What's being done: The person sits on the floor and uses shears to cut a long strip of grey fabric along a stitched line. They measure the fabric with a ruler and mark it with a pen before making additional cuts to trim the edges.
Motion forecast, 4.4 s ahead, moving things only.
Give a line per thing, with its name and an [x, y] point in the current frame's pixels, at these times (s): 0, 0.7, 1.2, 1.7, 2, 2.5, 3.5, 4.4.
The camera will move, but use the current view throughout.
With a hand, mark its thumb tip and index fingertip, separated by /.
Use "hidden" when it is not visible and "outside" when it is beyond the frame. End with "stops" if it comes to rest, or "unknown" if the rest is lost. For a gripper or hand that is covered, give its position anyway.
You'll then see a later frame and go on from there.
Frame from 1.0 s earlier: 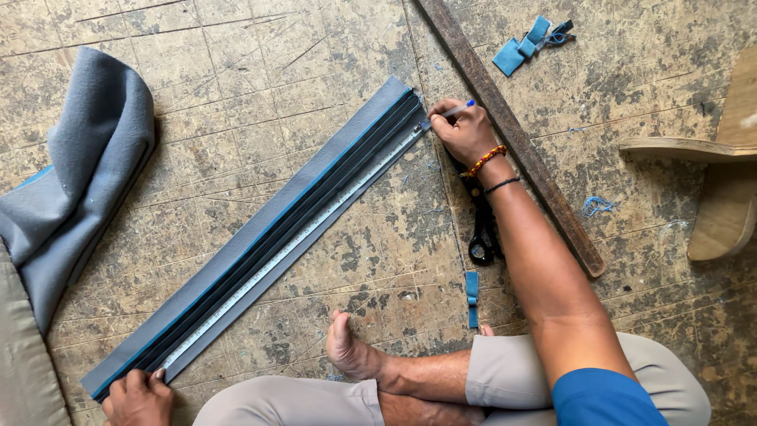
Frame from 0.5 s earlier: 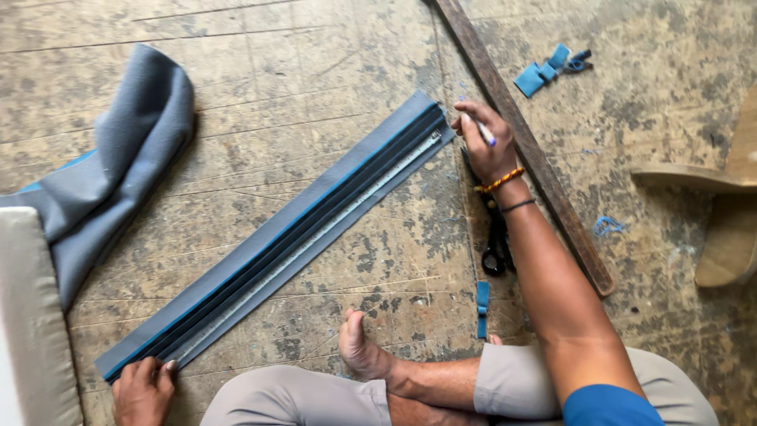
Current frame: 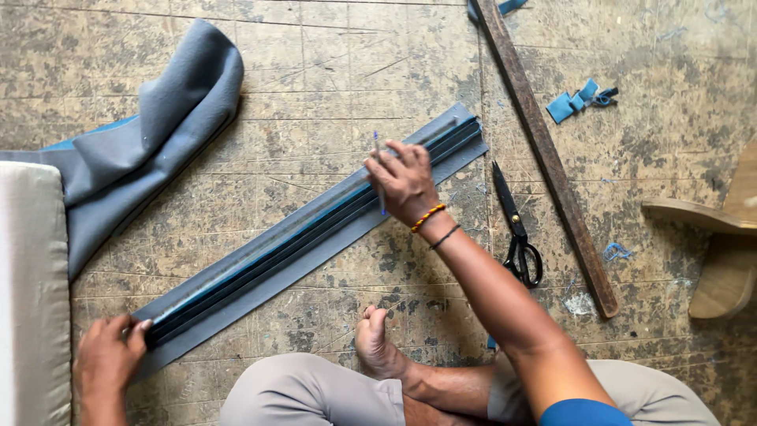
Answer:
white and blue tape measure: [296, 225] [302, 218] [293, 222] [287, 226] [283, 227] [285, 232] [320, 211] [315, 207]
ballpoint pen with blue cap: [380, 174] [363, 195] [368, 191] [372, 186] [377, 183] [381, 181] [364, 200] [467, 129]
left hand: [146, 327]/[136, 326] [136, 328]/[119, 333] [118, 339]/[108, 346] [120, 333]/[117, 342] [122, 330]/[122, 338] [125, 329]/[119, 338] [196, 297]/[181, 301] [204, 283]/[193, 284]
right hand: [370, 175]/[367, 161] [366, 186]/[367, 182] [378, 181]/[377, 181] [385, 181]/[382, 180] [387, 179]/[386, 174] [395, 179]/[395, 180] [364, 195]/[364, 187] [434, 118]/[424, 112]

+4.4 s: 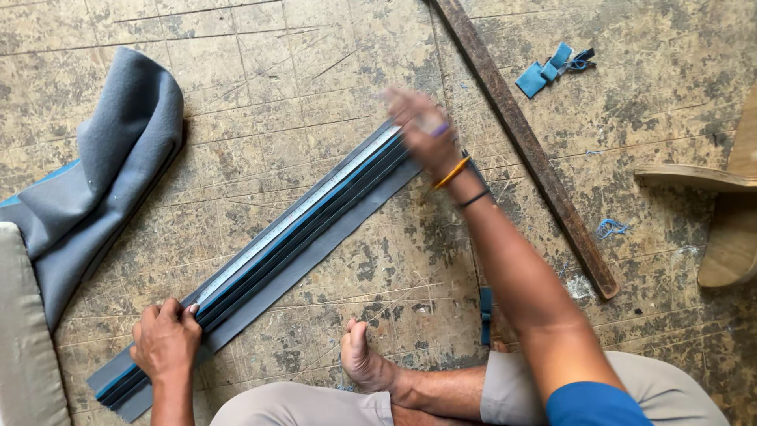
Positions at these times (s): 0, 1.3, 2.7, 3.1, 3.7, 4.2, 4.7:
grey fabric strip with zipper and blue piping: [266, 263] [266, 263] [266, 263] [273, 261] [171, 326] [111, 328] [157, 300]
white and blue tape measure: [296, 217] [312, 207] hidden outside stops
ballpoint pen with blue cap: [428, 123] [448, 79] [571, 160] stops
black tailor's shears: [491, 215] [491, 215] [494, 218] [494, 219] [495, 215] [464, 252] [387, 287]
left hand: [193, 309]/[182, 312] [193, 312]/[185, 312] [159, 382]/[143, 400] [140, 348]/[98, 378] outside [291, 245]/[269, 230] [337, 246]/[331, 205]
right hand: [396, 113]/[385, 107] [429, 95]/[427, 96] [505, 230]/[522, 208] [503, 226]/[517, 214] [497, 228]/[508, 220] [453, 245]/[463, 258] [401, 320]/[411, 325]

